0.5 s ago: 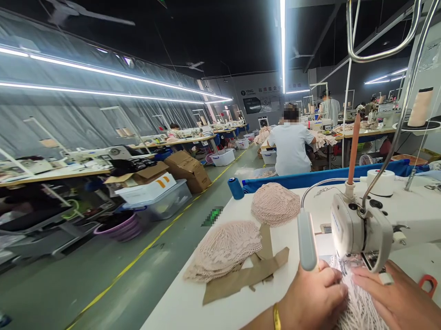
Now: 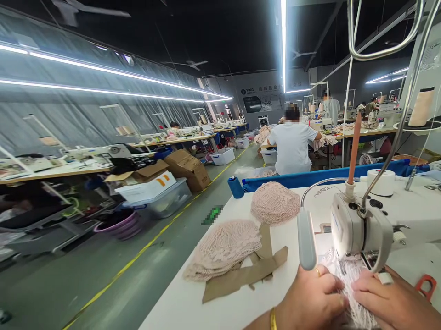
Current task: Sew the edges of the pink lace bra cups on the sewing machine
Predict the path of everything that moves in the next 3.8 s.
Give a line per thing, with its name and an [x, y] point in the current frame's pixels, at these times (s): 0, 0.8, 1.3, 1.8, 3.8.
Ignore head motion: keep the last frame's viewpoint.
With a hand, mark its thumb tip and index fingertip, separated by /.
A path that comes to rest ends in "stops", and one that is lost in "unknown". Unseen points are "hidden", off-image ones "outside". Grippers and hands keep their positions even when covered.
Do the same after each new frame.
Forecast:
pink lace bra cup: [354, 291] [344, 271] [342, 267] [337, 254] [324, 318]
left hand: [346, 312]/[340, 305] [344, 303]/[344, 303] [342, 296]/[343, 297] [338, 279]/[339, 279] [312, 281]/[307, 281]
right hand: [374, 301]/[358, 303] [374, 300]/[359, 304] [378, 297]/[352, 294] [375, 290]/[347, 276] [360, 315]/outside

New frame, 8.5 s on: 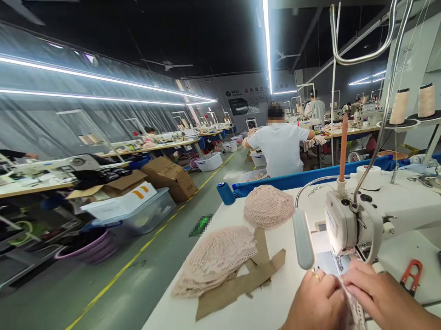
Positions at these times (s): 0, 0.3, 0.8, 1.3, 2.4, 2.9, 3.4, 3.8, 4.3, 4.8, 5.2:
pink lace bra cup: [354, 308] [353, 301] [350, 293] [349, 293] [338, 275] [335, 270] [336, 272] stops
left hand: [343, 293]/[339, 301] [350, 302]/[341, 292] [347, 295]/[342, 283] [341, 291]/[337, 285] [330, 288]/[341, 277] [331, 277]/[341, 279] [333, 276]/[342, 279] [337, 280]/[332, 290] [347, 287]/[334, 293] [352, 314]/[346, 313] [347, 303]/[343, 306]
right hand: [351, 284]/[348, 296] [361, 285]/[350, 290] [362, 282]/[348, 282] [362, 281]/[349, 279] [351, 276]/[349, 291] [352, 271]/[353, 289] [353, 275]/[345, 283] [354, 271]/[349, 283] [355, 272]/[345, 281] [366, 295]/[361, 305] [371, 294]/[356, 296]

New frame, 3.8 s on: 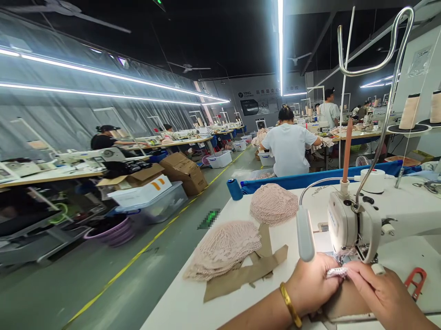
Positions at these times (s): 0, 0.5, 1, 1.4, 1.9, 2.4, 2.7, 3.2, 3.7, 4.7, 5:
pink lace bra cup: [336, 272] [336, 274] [336, 278] [335, 276] [336, 269] [336, 266] [332, 260] [333, 281] [358, 286] [350, 276] [348, 269]
left hand: [337, 280]/[331, 289] [346, 287]/[333, 291] [349, 314]/[344, 313] [346, 303]/[341, 306] [346, 297]/[341, 300] [343, 297]/[341, 300] [341, 285]/[341, 289] [330, 274]/[326, 280] [330, 288]/[334, 289] [339, 289]/[340, 291] [341, 291]/[341, 291]
right hand: [354, 272]/[348, 284] [354, 273]/[345, 282] [365, 298]/[360, 308] [370, 297]/[355, 298] [370, 295]/[357, 301] [372, 293]/[352, 293] [368, 286]/[348, 282] [369, 284]/[353, 285] [376, 280]/[368, 289] [373, 294]/[350, 292] [364, 299]/[356, 298]

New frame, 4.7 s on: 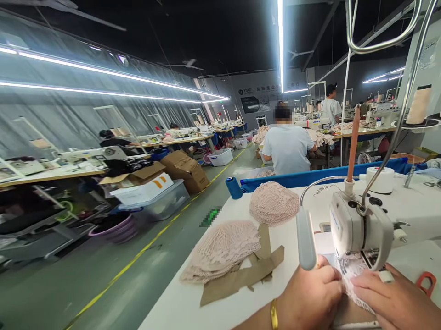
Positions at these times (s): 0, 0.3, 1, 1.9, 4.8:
pink lace bra cup: [354, 280] [351, 272] [348, 268] [348, 266] hidden
left hand: [343, 294]/[343, 295] [344, 296]/[345, 296] [352, 294]/[344, 285] [344, 294]/[342, 294] [239, 271]/[232, 270]
right hand: [379, 300]/[354, 297] [369, 304]/[361, 303] [361, 278]/[354, 282] [374, 297]/[352, 294] unknown

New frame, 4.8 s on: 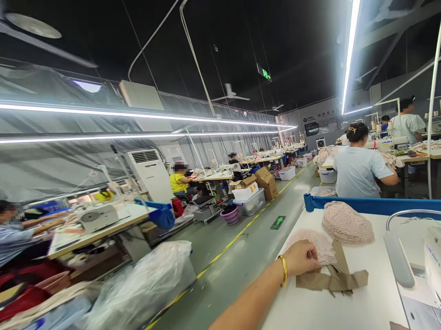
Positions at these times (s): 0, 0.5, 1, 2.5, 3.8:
pink lace bra cup: [314, 245] [309, 246] outside outside outside
left hand: [321, 266]/[315, 263] [333, 262]/[333, 266] outside outside outside

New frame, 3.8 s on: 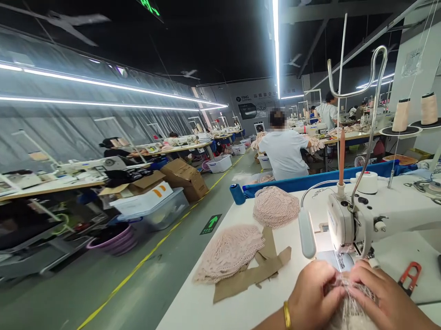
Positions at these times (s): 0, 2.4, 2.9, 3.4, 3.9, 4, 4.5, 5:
pink lace bra cup: [350, 303] [340, 294] [345, 299] [352, 305] [357, 298] [358, 296] [356, 291] [354, 289]
left hand: [340, 295]/[336, 293] [350, 302]/[351, 277] [346, 293]/[346, 294] [348, 303]/[340, 305] [346, 282]/[346, 292] [348, 283]/[345, 292] [351, 284]/[343, 286] [346, 282]/[342, 280]

